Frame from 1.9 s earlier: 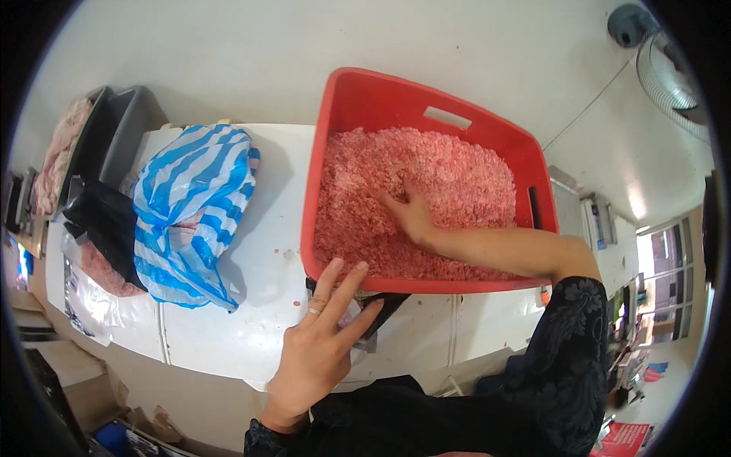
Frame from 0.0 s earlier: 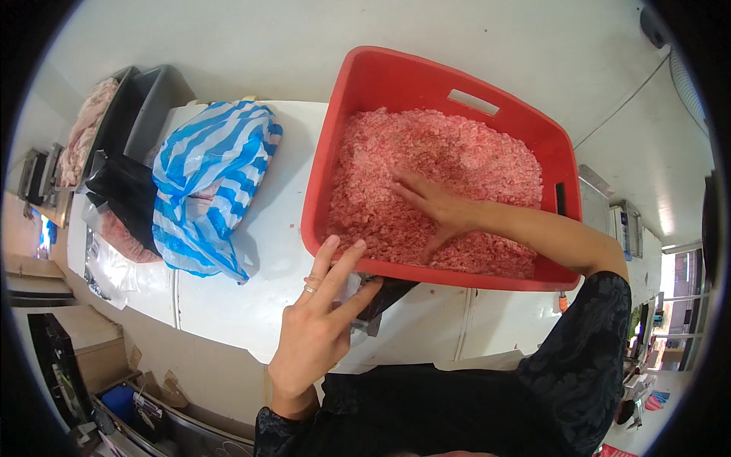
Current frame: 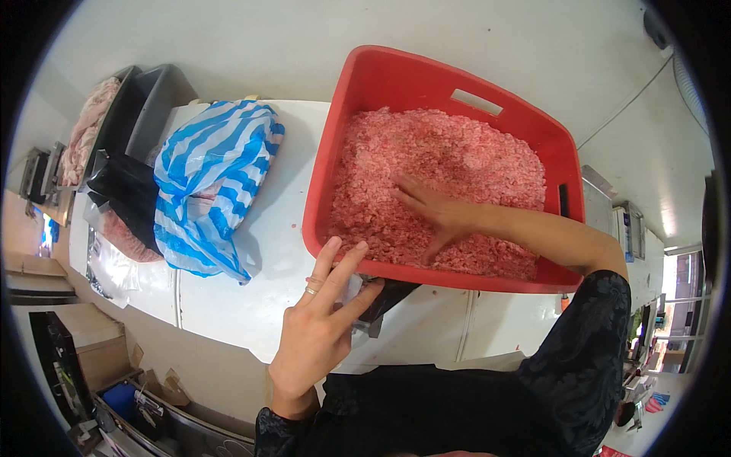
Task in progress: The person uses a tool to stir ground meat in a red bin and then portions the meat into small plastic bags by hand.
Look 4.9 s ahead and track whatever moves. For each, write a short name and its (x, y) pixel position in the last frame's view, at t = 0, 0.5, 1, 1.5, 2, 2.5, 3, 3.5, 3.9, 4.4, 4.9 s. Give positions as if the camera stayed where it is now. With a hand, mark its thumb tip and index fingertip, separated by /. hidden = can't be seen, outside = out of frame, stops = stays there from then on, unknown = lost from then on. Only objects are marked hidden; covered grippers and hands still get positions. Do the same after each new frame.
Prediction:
clear and black plastic bag: (373, 299) (377, 309) (372, 310) (375, 305) (374, 308) (376, 309) (369, 312) (364, 320) (351, 332) (348, 333) (342, 358)
handful of ground meat: hidden hidden hidden hidden (427, 177) (435, 146) (438, 169) (402, 237) (376, 270) (363, 286) (349, 306)
left hand: (337, 315)/(379, 290) (337, 318)/(377, 292) (338, 312)/(363, 287) (336, 316)/(362, 284) (335, 317)/(357, 288) (368, 313)/(359, 265) (365, 317)/(357, 258) (375, 328)/(353, 256) (359, 336)/(340, 262) (357, 334)/(329, 262) (352, 333)/(340, 286)
right hand: (416, 251)/(389, 189) (369, 266)/(339, 250) (376, 263)/(356, 256) (372, 242)/(357, 242) (424, 145)/(402, 148) (460, 123)/(440, 109) (464, 145)/(440, 128) (436, 215)/(412, 189) (406, 249)/(385, 225) (384, 266)/(370, 254) (337, 303)/(332, 292)

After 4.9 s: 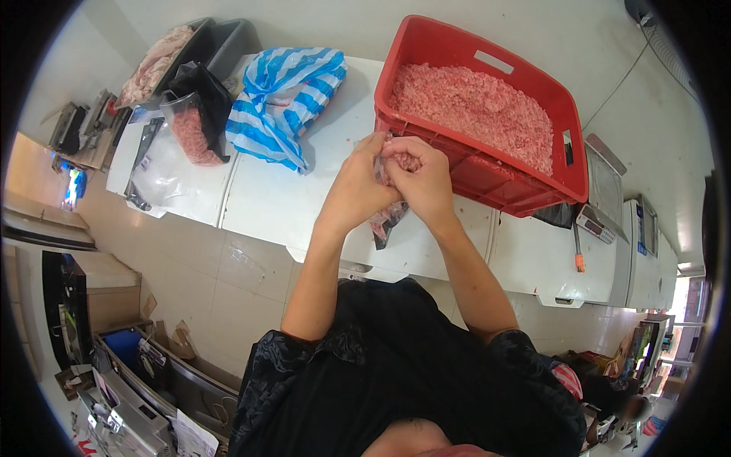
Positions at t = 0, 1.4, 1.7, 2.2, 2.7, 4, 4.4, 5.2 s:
clear and black plastic bag: (386, 215) (373, 200) (364, 209) (335, 199) (349, 212) (351, 195) (353, 169) (360, 172)
left hand: (399, 186)/(393, 147) (361, 182)/(353, 132) (359, 167)/(361, 126) (326, 163)/(318, 108) (342, 183)/(341, 137) (321, 190)/(321, 150) (315, 181)/(327, 125) (319, 195)/(337, 139)
right hand: (389, 160)/(387, 151) (364, 197)/(358, 197) (365, 204)/(360, 203) (355, 189)/(352, 192) (351, 206)/(350, 204) (492, 127)/(473, 106) (434, 123)/(409, 101) (412, 169)/(393, 166)

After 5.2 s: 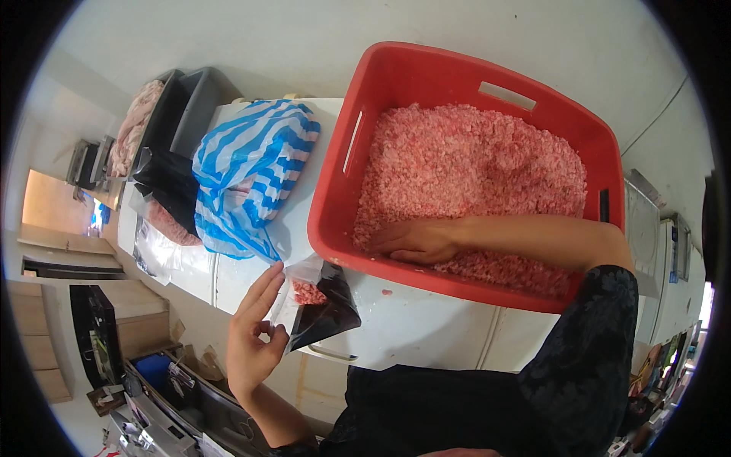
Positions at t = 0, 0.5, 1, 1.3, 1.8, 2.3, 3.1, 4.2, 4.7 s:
red plastic bin of ground meat: (471, 181) (471, 181) (471, 181) (471, 181) (471, 181) (471, 181) (471, 181) (471, 181) (483, 191)
clear and black plastic bag: (315, 303) (314, 303) (315, 305) (318, 307) (314, 296) (298, 295) (289, 317) (341, 300) (351, 310)
handful of ground meat: hidden hidden hidden hidden (468, 175) (281, 254) hidden hidden hidden
left hand: (273, 331)/(282, 270) (275, 333)/(279, 273) (275, 333)/(279, 274) (279, 334)/(283, 276) (284, 296)/(285, 244) (282, 292)/(278, 234) (287, 294)/(281, 239) (303, 286)/(310, 245) (319, 283)/(322, 259)
right hand: (397, 259)/(377, 252) (441, 263)/(425, 255) (458, 266)/(448, 261) (462, 265)/(452, 259) (453, 147)/(441, 163) (248, 228)/(262, 245) (331, 260)/(334, 247) (490, 305)/(469, 281) (540, 261)/(538, 249)

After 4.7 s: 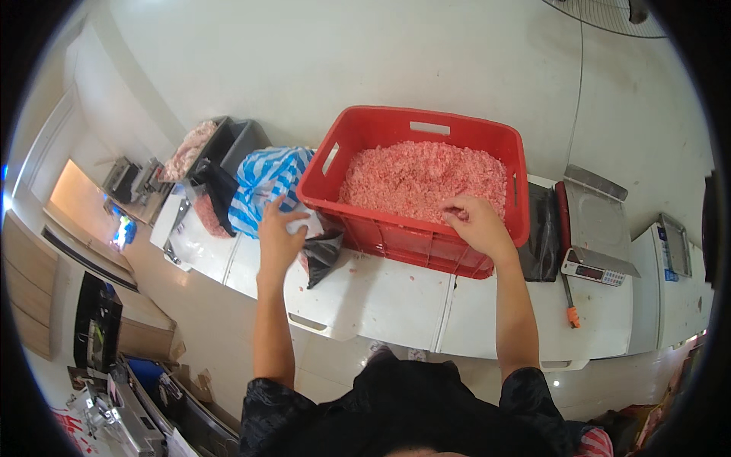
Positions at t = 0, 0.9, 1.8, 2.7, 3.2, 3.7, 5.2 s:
red plastic bin of ground meat: (419, 189) (432, 190) (430, 191) (422, 200) (413, 214) (410, 216) (414, 204)
clear and black plastic bag: (319, 249) (311, 216) stops
orange-handled knife: (569, 302) (569, 302) (568, 318) (476, 226) (477, 232) (477, 234) (473, 213)
left hand: (302, 229)/(306, 213) (407, 235)/(414, 225) (394, 222)/(390, 209) (326, 158)/(328, 144) (321, 171)/(333, 153) (320, 169)/(333, 153) (327, 171)/(344, 156)
right hand: (449, 213)/(448, 208) (477, 214)/(478, 190) (569, 330)/(566, 321) (496, 231)/(487, 220) (486, 233)/(484, 228) (484, 234)/(483, 230) (486, 216)/(480, 209)

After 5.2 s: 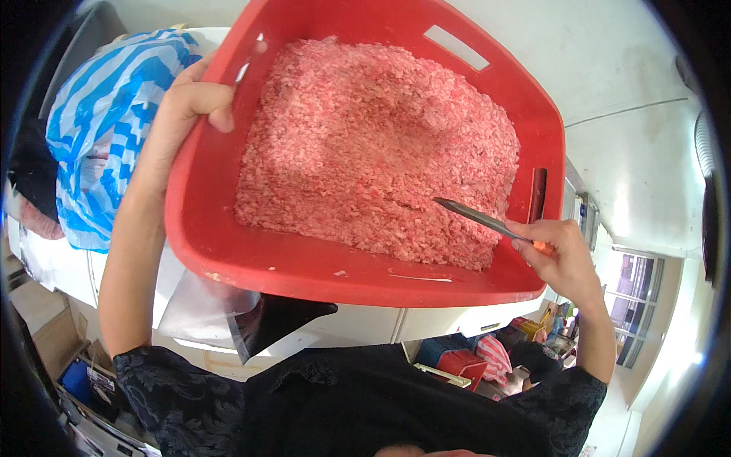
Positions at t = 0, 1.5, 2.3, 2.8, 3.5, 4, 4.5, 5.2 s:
red plastic bin of ground meat: (375, 154) (374, 152) (388, 149) (370, 150) (356, 148) (358, 143) (350, 165) (370, 158)
orange-handled knife: (497, 225) (472, 216) (473, 206) (474, 197) (415, 195) (343, 178) (460, 224) (470, 247)
left hand: (221, 113)/(257, 60) (200, 112)/(235, 57) (211, 91)/(252, 44) (223, 98)/(260, 53) (221, 97)/(256, 58) (218, 100)/(252, 57) (231, 89)/(263, 62) (206, 93)/(248, 53)
right hand: (519, 244)/(511, 227) (495, 235)/(484, 217) (418, 225)/(420, 224) (503, 217)/(485, 192) (435, 209)/(418, 201) (379, 213)/(370, 205) (504, 241)/(477, 217) (498, 264)/(492, 254)

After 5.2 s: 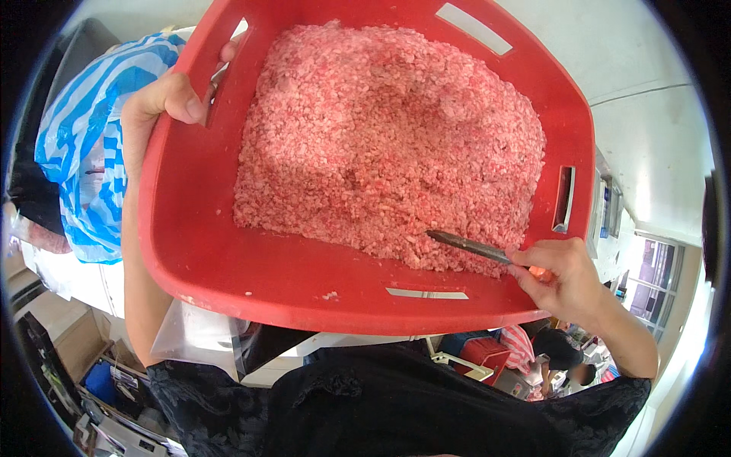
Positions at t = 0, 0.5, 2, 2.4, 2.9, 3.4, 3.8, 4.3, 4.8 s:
red plastic bin of ground meat: (377, 160) (376, 151) (373, 149) (385, 161) (407, 148) (411, 154) (408, 156) (408, 149) (410, 145)
orange-handled knife: (491, 252) (481, 247) (454, 235) (387, 216) (437, 197) (502, 258) (496, 255) (491, 257) (487, 259)
left hand: (183, 103)/(227, 51) (187, 110)/(233, 45) (191, 109)/(235, 50) (196, 99)/(242, 47) (210, 92)/(249, 51) (197, 94)/(244, 45) (192, 97)/(239, 45) (191, 95)/(240, 44) (190, 103)/(241, 46)
right hand: (520, 272)/(515, 261) (503, 265)/(500, 253) (470, 248)/(467, 240) (412, 241)/(412, 232) (476, 191)/(474, 183) (525, 278)/(522, 264) (517, 272)/(513, 263) (508, 276)/(506, 267) (502, 276)/(501, 268)

